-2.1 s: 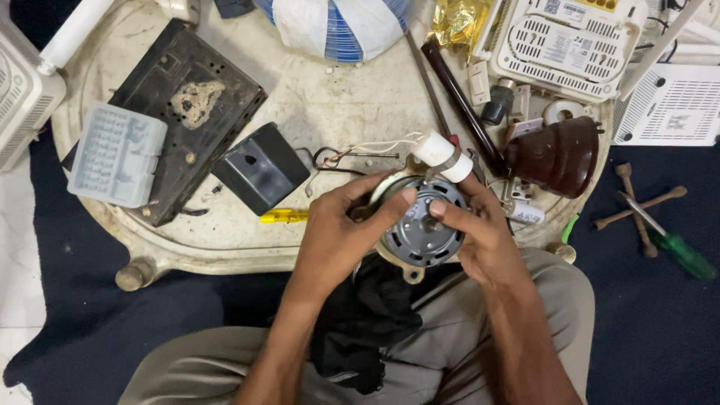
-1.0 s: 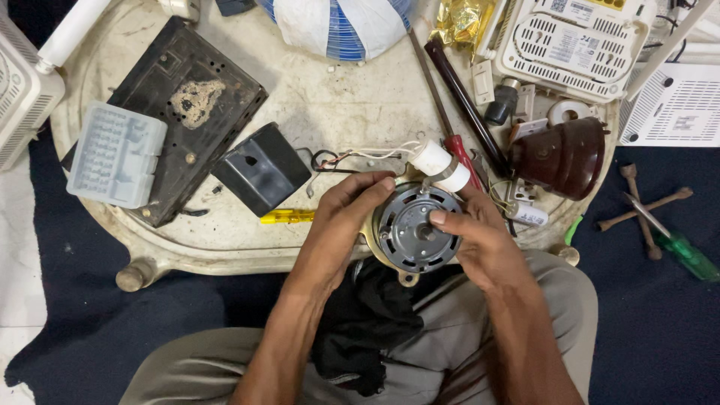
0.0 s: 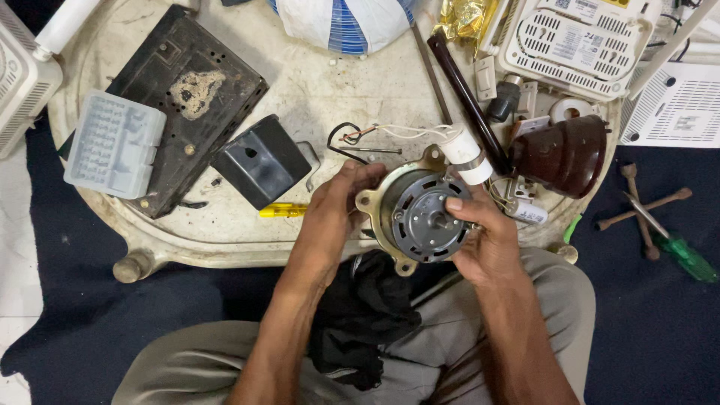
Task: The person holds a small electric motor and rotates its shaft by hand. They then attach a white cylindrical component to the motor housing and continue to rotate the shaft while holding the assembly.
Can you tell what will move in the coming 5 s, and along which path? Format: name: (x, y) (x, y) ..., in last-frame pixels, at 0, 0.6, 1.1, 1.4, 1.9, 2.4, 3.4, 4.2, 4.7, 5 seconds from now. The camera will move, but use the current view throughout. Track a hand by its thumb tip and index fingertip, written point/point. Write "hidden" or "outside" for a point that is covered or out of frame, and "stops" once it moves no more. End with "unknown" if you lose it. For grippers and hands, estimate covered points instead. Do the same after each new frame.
small electric motor with white capacitor: (423, 216) (422, 224) (436, 203) (433, 204) (430, 206) (411, 213) (412, 218) (407, 219) stops
left hand: (348, 165)/(381, 170) (334, 171)/(360, 170) (330, 214)/(335, 212) (336, 220)/(343, 213) (335, 222)/(338, 223) (374, 192)/(366, 178) (409, 200)/(412, 173) (409, 197)/(409, 163) (411, 199)/(412, 172) (407, 197)/(408, 175)
right hand: (454, 204)/(436, 163) (452, 217)/(441, 164) (468, 190)/(467, 183) (464, 191)/(453, 170) (456, 197)/(443, 160) (432, 203)/(424, 169) (417, 211)/(418, 165) stops

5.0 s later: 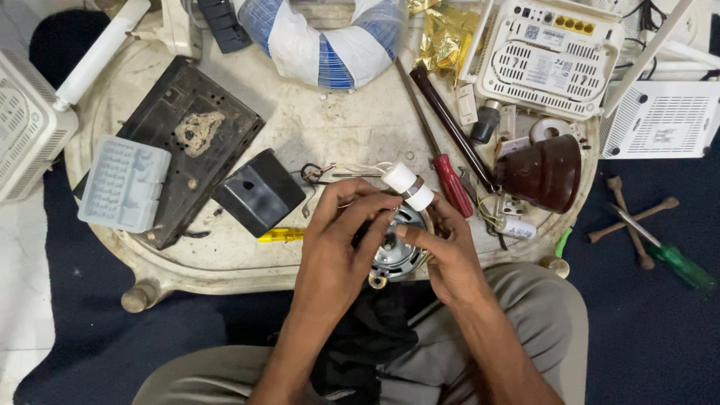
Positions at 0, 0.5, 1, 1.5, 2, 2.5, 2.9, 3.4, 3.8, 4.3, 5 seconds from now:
small electric motor with white capacitor: (393, 241) (392, 240) (392, 240) (394, 242) (395, 244) (394, 242) (393, 243) (393, 243) (392, 244) (406, 222) (423, 227)
left hand: (393, 221)/(391, 201) (397, 223)/(381, 194) (399, 219)/(386, 201) (400, 220)/(396, 195) (402, 223)/(387, 199) (401, 221)/(395, 199) (401, 221)/(390, 201) (400, 224)/(386, 202) (400, 223)/(390, 201) (354, 205)/(359, 185) (364, 230)/(360, 202)
right hand: (404, 235)/(406, 191) (406, 233)/(406, 188) (404, 234)/(403, 191) (406, 232)/(404, 190) (406, 233)/(402, 191) (405, 233)/(402, 192) (405, 233)/(402, 192) (401, 234)/(400, 193) (402, 233)/(400, 193) (433, 213)/(423, 183) (451, 221)/(448, 175)

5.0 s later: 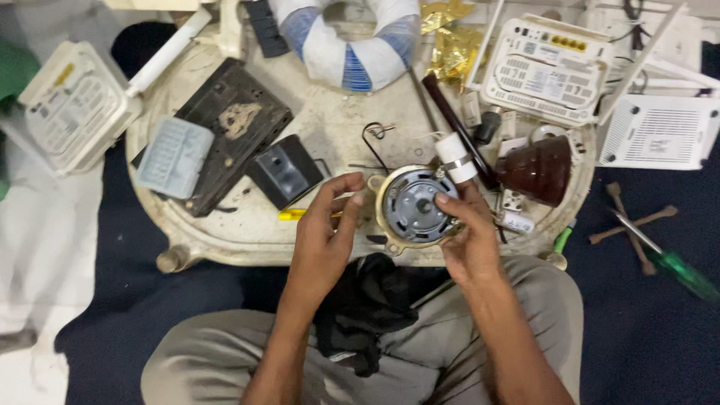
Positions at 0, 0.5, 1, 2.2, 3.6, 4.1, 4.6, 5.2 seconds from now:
small electric motor with white capacitor: (419, 207) (409, 199) (403, 201) (407, 190) (436, 167) (451, 166) (437, 175) (439, 177)
long thin metal bolt: (365, 160) (365, 160) (365, 160) (365, 160) (365, 160) (367, 161) (366, 166) (362, 183)
left hand: (364, 197)/(362, 177) (392, 198)/(383, 167) (379, 188)/(385, 169) (359, 176)/(371, 159) (338, 179)/(341, 173) (354, 196)/(359, 160) (359, 185)/(357, 174) (370, 188)/(347, 167)
right hand: (443, 199)/(442, 164) (429, 195)/(440, 154) (422, 199)/(443, 149) (429, 185)/(447, 153) (460, 175)/(454, 161) (478, 171)/(469, 150) (467, 180)/(463, 168) (476, 182)/(463, 166)

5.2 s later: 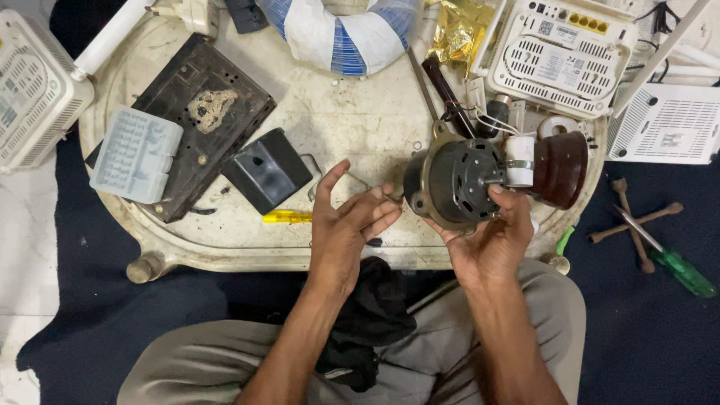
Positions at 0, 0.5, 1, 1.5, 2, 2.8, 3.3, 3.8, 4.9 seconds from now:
small electric motor with white capacitor: (454, 182) (449, 184) (450, 185) (451, 183) (448, 180) (454, 180) (445, 185) (433, 184) (422, 201)
long thin metal bolt: (369, 189) (374, 191) (374, 196) (376, 196) (375, 197) (395, 204) hidden hidden hidden
left hand: (377, 194)/(349, 165) (373, 192)/(355, 182) (378, 200)/(354, 184) (378, 201)/(355, 185) (380, 200)/(362, 189) (377, 203)/(381, 203) (370, 195)/(391, 207) (383, 198)/(398, 198) (389, 215)/(389, 207)
right hand: (499, 191)/(482, 170) (494, 194)/(478, 170) (492, 197)/(475, 174) (495, 192)/(476, 173) (490, 188)/(462, 171) (496, 189)/(474, 167) (474, 195)/(468, 168) (455, 197)/(470, 160) (444, 217)/(437, 186)

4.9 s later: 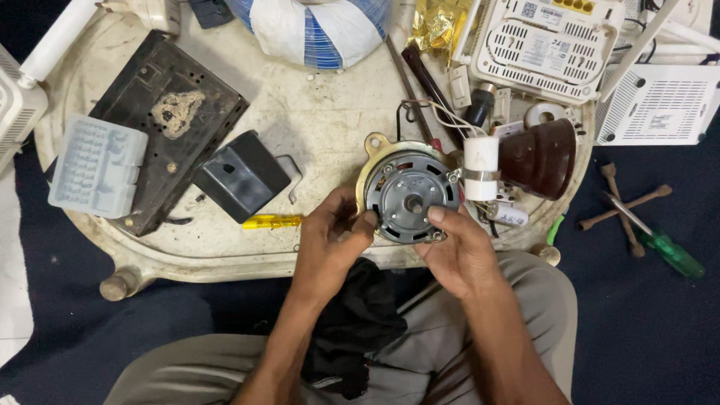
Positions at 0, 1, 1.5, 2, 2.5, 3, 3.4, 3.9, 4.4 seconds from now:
small electric motor with white capacitor: (409, 197) (428, 177) (414, 177) (407, 178) (404, 179) (407, 176) (411, 173) stops
left hand: (375, 215)/(375, 204) (320, 235)/(316, 227) (344, 227)/(334, 215) (367, 203)/(364, 188) (361, 202)/(366, 190) (368, 200)/(369, 186) (377, 199)/(382, 178) (377, 205)/(381, 177) (386, 208)/(384, 181)
right hand: (432, 214)/(425, 179) (449, 187)/(428, 173) (435, 187)/(424, 177) (427, 189)/(411, 181) (426, 188)/(410, 179) (427, 189)/(423, 166) (433, 185)/(415, 172) (433, 182)/(413, 171) (439, 183)/(416, 170)

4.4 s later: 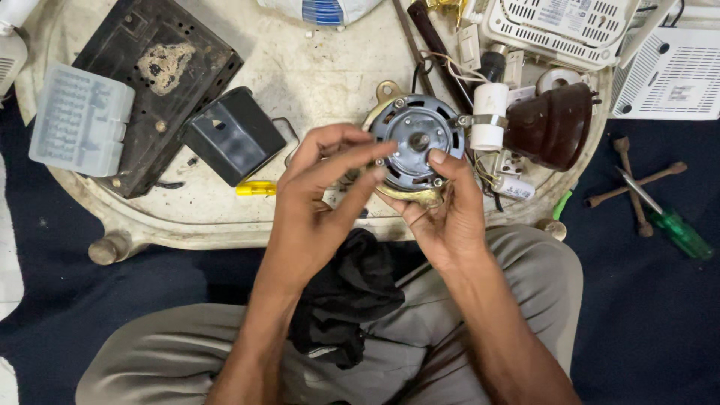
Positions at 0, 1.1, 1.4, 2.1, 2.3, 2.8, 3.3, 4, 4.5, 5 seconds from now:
left hand: (384, 181)/(382, 150) (388, 188)/(375, 148) (381, 187)/(380, 157) (383, 185)/(384, 154) (385, 180)/(374, 157) (378, 179)/(369, 134) (373, 180)/(371, 140) (370, 184)/(362, 135) (373, 188)/(356, 138) (374, 182)/(362, 145)

